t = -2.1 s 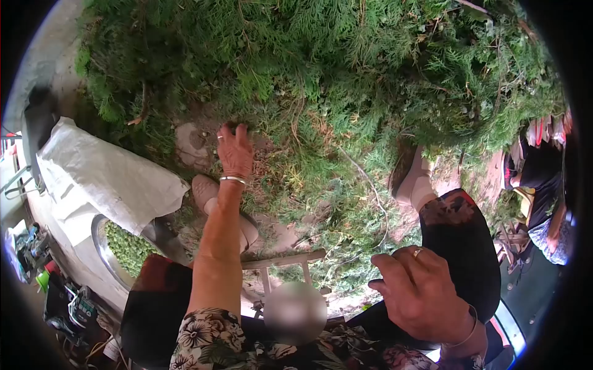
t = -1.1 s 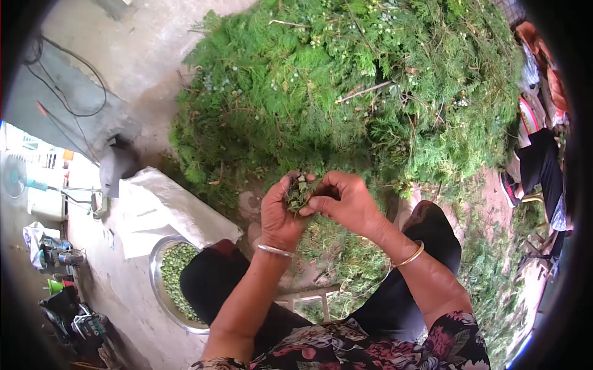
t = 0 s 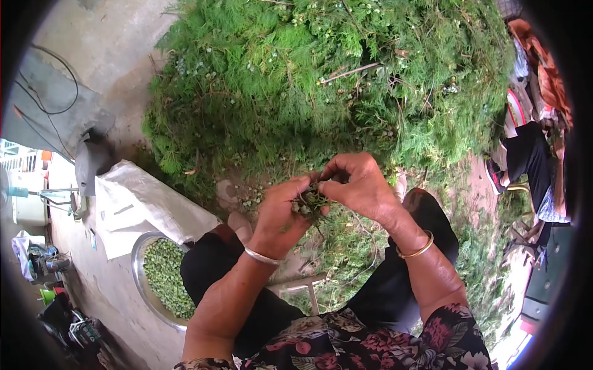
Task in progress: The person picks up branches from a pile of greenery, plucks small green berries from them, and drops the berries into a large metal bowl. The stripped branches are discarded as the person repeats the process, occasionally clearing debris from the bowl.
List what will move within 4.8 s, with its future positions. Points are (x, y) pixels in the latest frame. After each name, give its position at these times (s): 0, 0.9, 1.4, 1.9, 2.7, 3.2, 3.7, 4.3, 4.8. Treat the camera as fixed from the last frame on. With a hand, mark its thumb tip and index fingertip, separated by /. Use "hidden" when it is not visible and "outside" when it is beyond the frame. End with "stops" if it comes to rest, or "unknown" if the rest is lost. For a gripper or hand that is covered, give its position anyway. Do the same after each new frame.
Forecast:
handful of green berries and sprig bits: (309, 203) (309, 190) (307, 201) (304, 206) (302, 201) (299, 211) (289, 213) (303, 217) (305, 201)
left hand: (303, 178)/(321, 175) (317, 195)/(319, 173) (300, 179)/(316, 178) (302, 183)/(311, 186) (305, 185)/(306, 184) (308, 200)/(308, 202) (299, 193)/(298, 192) (313, 196)/(316, 200) (282, 168)/(322, 180)
right hand: (323, 186)/(325, 181) (324, 181)/(327, 177) (325, 170)/(321, 170) (326, 164)/(324, 169) (309, 180)/(312, 179) (312, 185)/(318, 190) (334, 155)/(331, 162) (325, 173)/(326, 179) (321, 183)/(322, 185)

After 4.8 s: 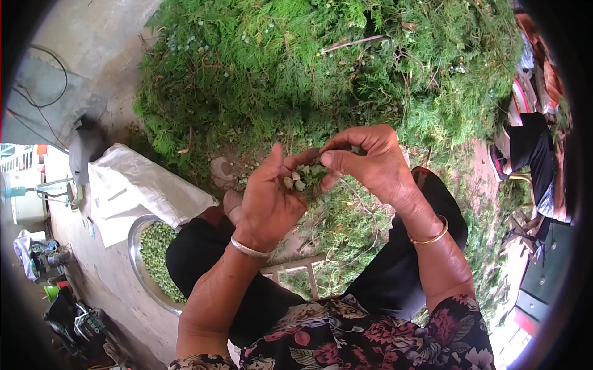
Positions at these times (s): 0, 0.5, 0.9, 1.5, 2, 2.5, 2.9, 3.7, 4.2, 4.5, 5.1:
handful of green berries and sprig bits: (306, 179) (298, 171) (300, 173) (302, 191) (300, 169) (300, 166) (301, 183) (296, 165) (299, 158) (298, 157) (303, 169)
handful of clean green berries: hidden hidden hidden hidden hidden hidden hidden hidden (329, 146) (344, 157) (336, 166)
left hand: (280, 143)/(325, 156) (242, 138)/(303, 143) (274, 142)/(313, 148) (307, 163)/(311, 166) (265, 142)/(304, 144) (271, 139)/(307, 144) (305, 161)/(311, 161) (240, 139)/(303, 140) (244, 136)/(302, 136) (240, 134)/(298, 137) (253, 136)/(318, 142)
right hand: (324, 160)/(325, 161) (319, 185)/(321, 181) (324, 163)/(325, 155) (320, 151)/(322, 166) (321, 157)/(320, 156) (326, 154)/(327, 148) (320, 163)/(321, 155) (316, 169)/(318, 165) (334, 152)/(332, 149) (345, 151)/(330, 141) (321, 158)/(313, 148)

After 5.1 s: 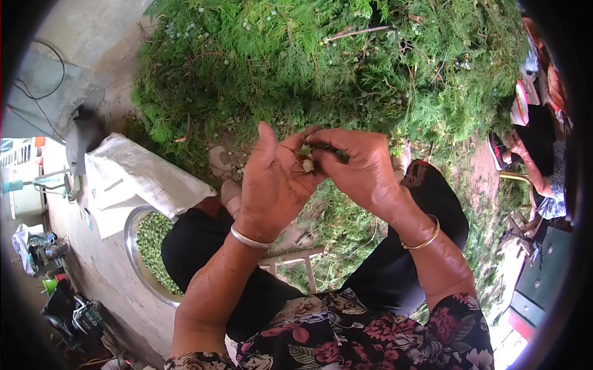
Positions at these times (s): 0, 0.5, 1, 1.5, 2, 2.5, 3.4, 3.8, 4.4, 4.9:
handful of clean green berries: (341, 156) (363, 149) (342, 164) (342, 156) (341, 153) (374, 158) (412, 153) (396, 155) (364, 155) (351, 155)
clump of loose foliage scraps: hidden hidden hidden hidden hidden (305, 202) (345, 215) (352, 234) stops
left hand: (254, 122)/(322, 131) (258, 121)/(317, 129) (268, 124)/(324, 133) (308, 145)/(320, 132) (312, 149)/(325, 139) (287, 200)/(293, 182) (360, 240)/(364, 219) (287, 182)/(288, 179) (249, 169)/(242, 161) (260, 152)/(245, 148)
right hand: (325, 148)/(317, 137) (351, 126)/(337, 127) (329, 160)/(327, 153) (327, 157)/(331, 150) (330, 154)/(331, 148) (363, 137)/(357, 148) (407, 128)/(392, 137) (391, 137)/(381, 143) (361, 145)/(356, 153) (347, 156)/(344, 162)

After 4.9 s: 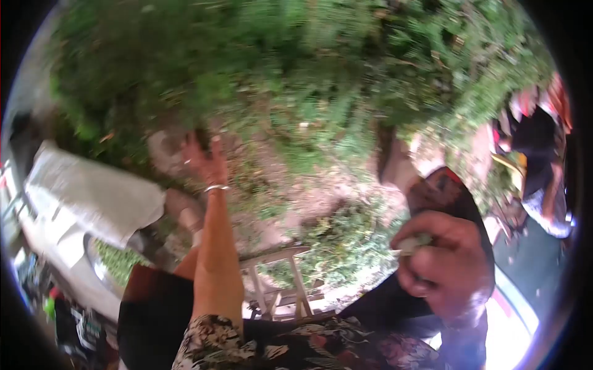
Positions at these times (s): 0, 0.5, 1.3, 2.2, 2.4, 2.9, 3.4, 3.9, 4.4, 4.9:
handful of clean green berries: (414, 243) (415, 270) hidden hidden hidden hidden hidden hidden hidden hidden
left hand: (216, 137)/(194, 132) (179, 137)/(176, 132) outside outside unknown
right hand: (411, 257)/(393, 243) (415, 288)/(390, 267) unknown

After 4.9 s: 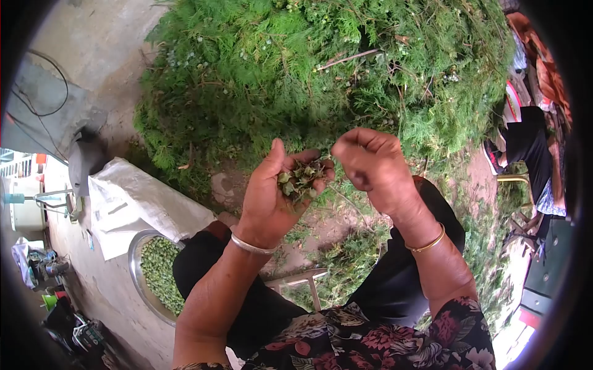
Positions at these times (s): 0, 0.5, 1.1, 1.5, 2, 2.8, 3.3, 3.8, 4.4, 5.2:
handful of clean green berries: hidden hidden (350, 161) (339, 165) (328, 171) (346, 169) (342, 172) (341, 172) (357, 154) (350, 175)
left hand: (280, 139)/(319, 153) (296, 148)/(322, 167) (299, 153)/(315, 165) (306, 153)/(326, 172) (256, 139)/(301, 143) (249, 140)/(305, 144) (259, 142)/(314, 150) (258, 141)/(315, 151) (262, 139)/(324, 151) (267, 140)/(331, 150)
right hand: (346, 149)/(340, 153) (327, 165)/(321, 166) (348, 136)/(337, 147) (327, 162)/(324, 164) (315, 177)/(315, 163) (321, 167)/(316, 161) (323, 172)/(322, 165) (318, 178)/(315, 169) (362, 135)/(348, 143) (338, 160)/(333, 159)

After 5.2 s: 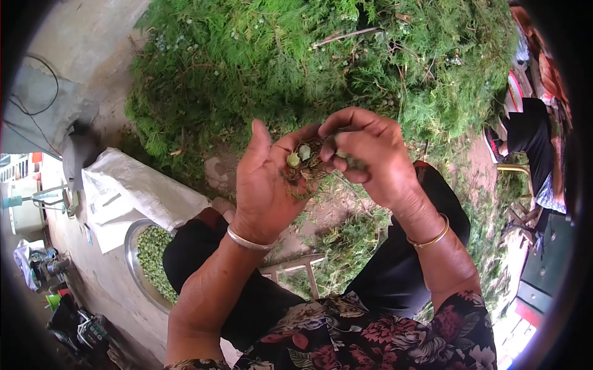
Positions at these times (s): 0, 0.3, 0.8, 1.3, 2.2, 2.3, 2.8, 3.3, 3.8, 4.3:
handful of green berries and dry needles: (302, 164) (305, 179) hidden hidden hidden hidden hidden hidden hidden hidden
handful of clean green berries: (348, 157) (329, 152) (325, 160) (335, 161) hidden hidden hidden hidden hidden hidden
left hand: (254, 119)/(327, 130) (269, 125)/(325, 140) (295, 137)/(334, 146) (249, 160)/(269, 160) (258, 230)/(260, 227) (264, 234)/(267, 228) (240, 197)/(241, 196) (236, 179)/(234, 178) (247, 169)/(247, 166) (265, 163)/(262, 154)
right hand: (335, 141)/(329, 139) (307, 167)/(316, 152) (307, 175)/(309, 165) (335, 159)/(322, 149) (96, 318)/(103, 298) (125, 303)/(125, 289) (356, 169)/(353, 175) (352, 175)/(351, 180) (351, 182)/(351, 184) (354, 175)/(356, 183)

